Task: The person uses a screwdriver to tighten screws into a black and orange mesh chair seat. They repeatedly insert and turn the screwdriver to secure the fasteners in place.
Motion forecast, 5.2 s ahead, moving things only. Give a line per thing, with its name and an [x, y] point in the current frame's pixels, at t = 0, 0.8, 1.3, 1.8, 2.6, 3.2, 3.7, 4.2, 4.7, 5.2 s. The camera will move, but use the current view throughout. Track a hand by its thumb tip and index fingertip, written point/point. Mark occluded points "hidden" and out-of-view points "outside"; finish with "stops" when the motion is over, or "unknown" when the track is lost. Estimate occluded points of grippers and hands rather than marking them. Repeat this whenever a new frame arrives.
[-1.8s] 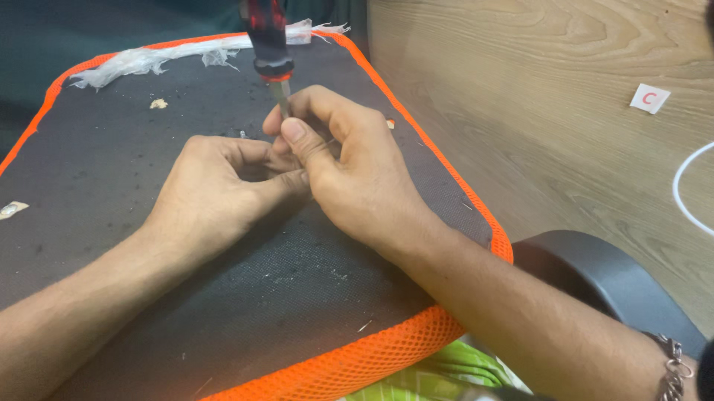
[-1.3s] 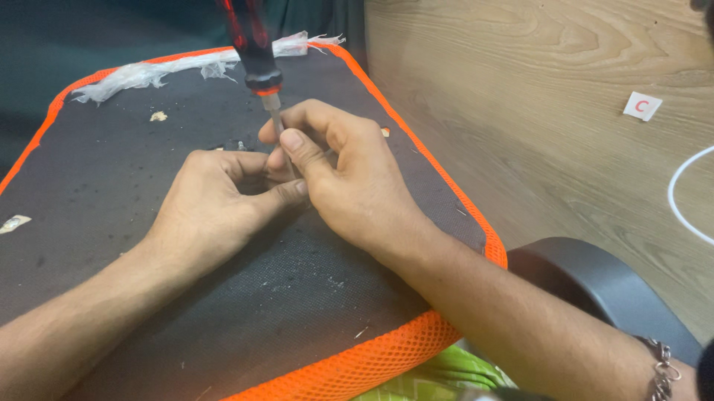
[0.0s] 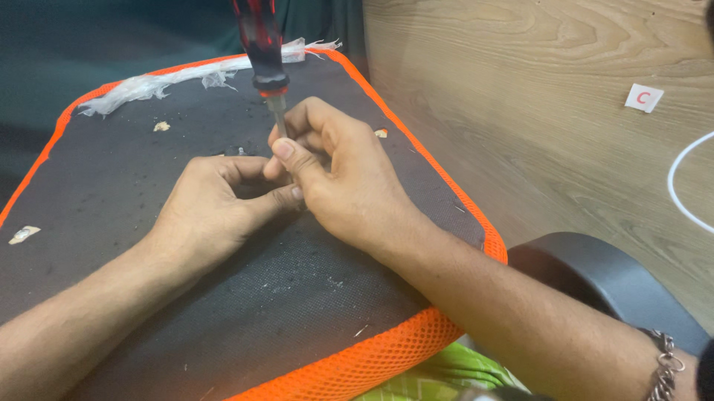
red and black handled screwdriver: [273, 91] [285, 96] [297, 94] [281, 92] [289, 88] [279, 91] [267, 99] [277, 92] [291, 88] [302, 83]
left hand: [302, 189]/[301, 192] [300, 193]/[299, 193] [302, 193]/[302, 191] [301, 192]/[305, 191] [304, 191]/[299, 201] [298, 200]/[298, 202] [287, 195]/[284, 202] [291, 185]/[293, 191] [289, 190]/[298, 197] [297, 205]/[304, 203]
right hand: [279, 145]/[277, 147] [285, 139]/[278, 149] [286, 138]/[275, 144] [291, 143]/[278, 147] [294, 148]/[275, 140] [291, 149]/[272, 144] [272, 149]/[269, 143] [278, 139]/[269, 135] [280, 131]/[278, 132] [275, 97]/[275, 95]

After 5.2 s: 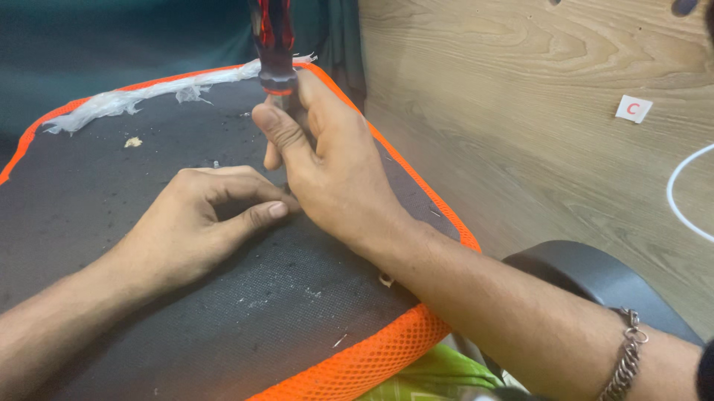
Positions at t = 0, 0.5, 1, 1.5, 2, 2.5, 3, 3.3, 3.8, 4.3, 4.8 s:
red and black handled screwdriver: [279, 90] [255, 111] [236, 111] [261, 101] [252, 105] [232, 108] [234, 106] [253, 98] [250, 106] [241, 105] [264, 113]
left hand: [279, 214]/[287, 212] [278, 211]/[276, 202] [275, 208]/[272, 195] [282, 208]/[266, 199] [273, 208]/[277, 203] [272, 207]/[275, 199] [274, 209]/[278, 191] [278, 205]/[275, 200] [276, 211]/[276, 199] [284, 204]/[270, 206] [283, 210]/[279, 211]
right hand: [250, 106]/[253, 103] [231, 125]/[233, 126] [239, 143]/[234, 153] [262, 135]/[254, 147] [252, 144]/[246, 147] [253, 151]/[248, 146] [248, 153]/[247, 151] [256, 140]/[243, 153] [249, 145]/[254, 153] [253, 141]/[241, 150] [257, 145]/[268, 161]

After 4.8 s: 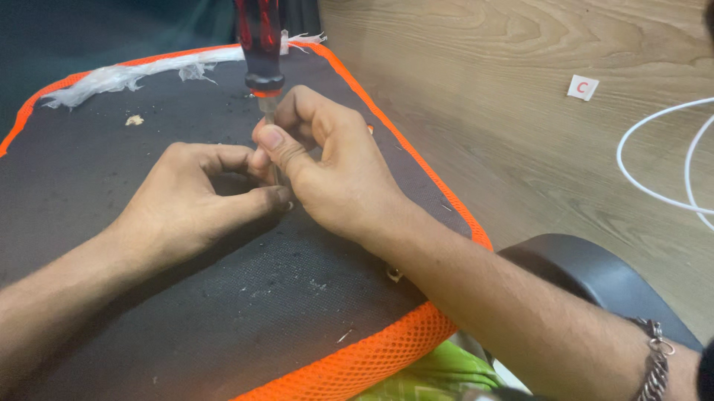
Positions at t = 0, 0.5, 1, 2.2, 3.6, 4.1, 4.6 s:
red and black handled screwdriver: [266, 92] [221, 98] [263, 83] [262, 77] [253, 75] [278, 86] [240, 80]
left hand: [283, 196]/[278, 198] [279, 189]/[277, 182] [278, 196]/[277, 188] [266, 190]/[262, 188] [260, 186]/[259, 171] [259, 194]/[259, 183] [264, 192]/[268, 189]
right hand: [257, 127]/[268, 144] [245, 140]/[243, 145] [263, 129]/[267, 142] [258, 117]/[255, 124] [253, 117]/[245, 132] [265, 124]/[258, 136] [239, 125]/[253, 138]

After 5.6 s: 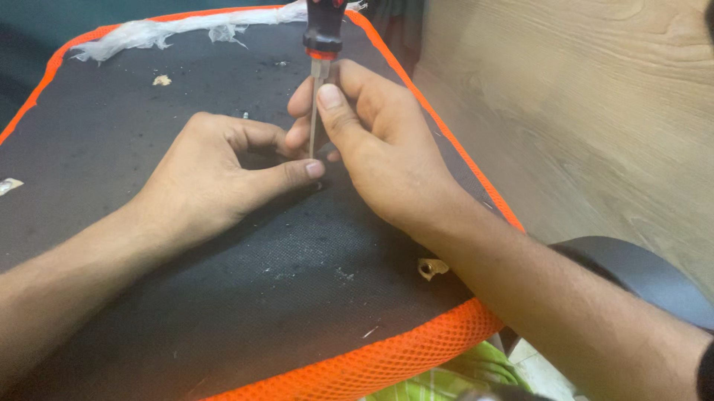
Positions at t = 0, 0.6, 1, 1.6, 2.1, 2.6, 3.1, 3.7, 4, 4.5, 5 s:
red and black handled screwdriver: [322, 55] [327, 46] [325, 60] [327, 60] [324, 58] [312, 58] [314, 65] [319, 61] [311, 66] [293, 73] [304, 73]
left hand: [315, 173]/[313, 164] [311, 175]/[310, 165] [320, 179]/[307, 178] [324, 183]/[317, 169] [324, 182]/[324, 168] [320, 184]/[315, 179] [320, 187]/[316, 177] [320, 186]/[314, 174] [322, 184]/[318, 175] [320, 183]/[315, 180] [328, 183]/[329, 173]
right hand: [326, 91]/[301, 112] [323, 77]/[297, 107] [313, 98]/[302, 116] [316, 105]/[324, 115] [315, 115]/[322, 119] [312, 120]/[317, 121] [305, 123]/[321, 128] [318, 114]/[310, 115] [317, 126]/[301, 112] [298, 130]/[292, 123] [298, 127]/[316, 126]

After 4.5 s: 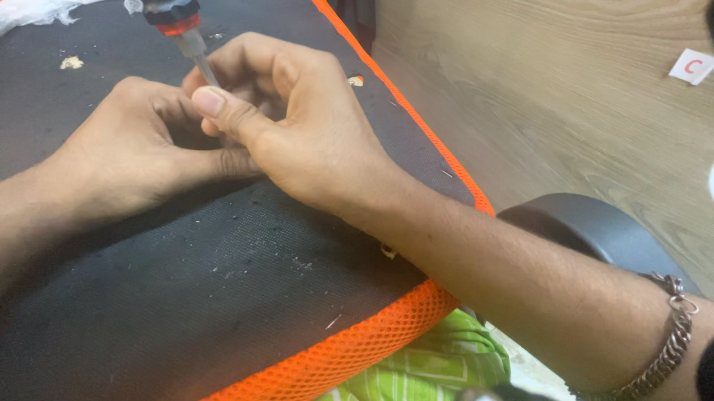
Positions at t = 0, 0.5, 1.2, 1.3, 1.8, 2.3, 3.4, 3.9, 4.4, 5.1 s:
red and black handled screwdriver: [180, 25] [197, 26] [196, 22] [197, 20] [219, 11] [196, 17] [207, 10] [214, 18] [272, 13] [233, 17]
left hand: [248, 160]/[247, 158] [256, 160]/[262, 149] [249, 162]/[237, 166] [250, 158]/[240, 162] [256, 163]/[260, 144] [251, 164]/[242, 164] [259, 161]/[251, 159] [261, 168]/[246, 167] stops
right hand: [199, 97]/[195, 90] [202, 94]/[227, 93] [207, 73]/[196, 81] [211, 71]/[203, 86] [215, 58]/[205, 69] [206, 60]/[199, 78] [218, 57]/[202, 71] [225, 77]/[216, 76] [244, 78]/[221, 84] [245, 95]/[225, 104]

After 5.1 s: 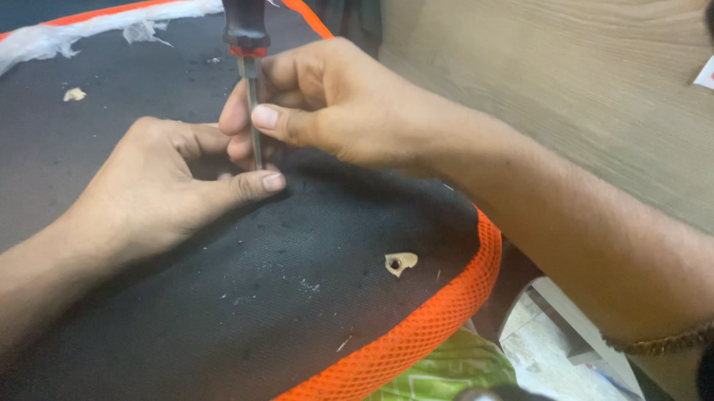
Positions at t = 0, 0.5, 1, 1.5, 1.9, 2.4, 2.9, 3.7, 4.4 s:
red and black handled screwdriver: [249, 50] [228, 53] [218, 59] [226, 52] [233, 68] [234, 69] [200, 78] outside [262, 30]
left hand: [271, 188]/[256, 189] [286, 185]/[276, 180] [281, 193]/[277, 183] [279, 193]/[277, 179] [270, 206]/[267, 197] [266, 195]/[251, 199] [270, 193]/[256, 191] [279, 193]/[275, 179] [267, 187]/[255, 182]
right hand: [260, 120]/[241, 128] [240, 126]/[252, 135] [213, 124]/[250, 120] [223, 94]/[226, 114] [221, 120]/[252, 123] [234, 123]/[253, 132] [230, 125]/[215, 142] [255, 54]/[243, 63] [250, 87]/[255, 93]

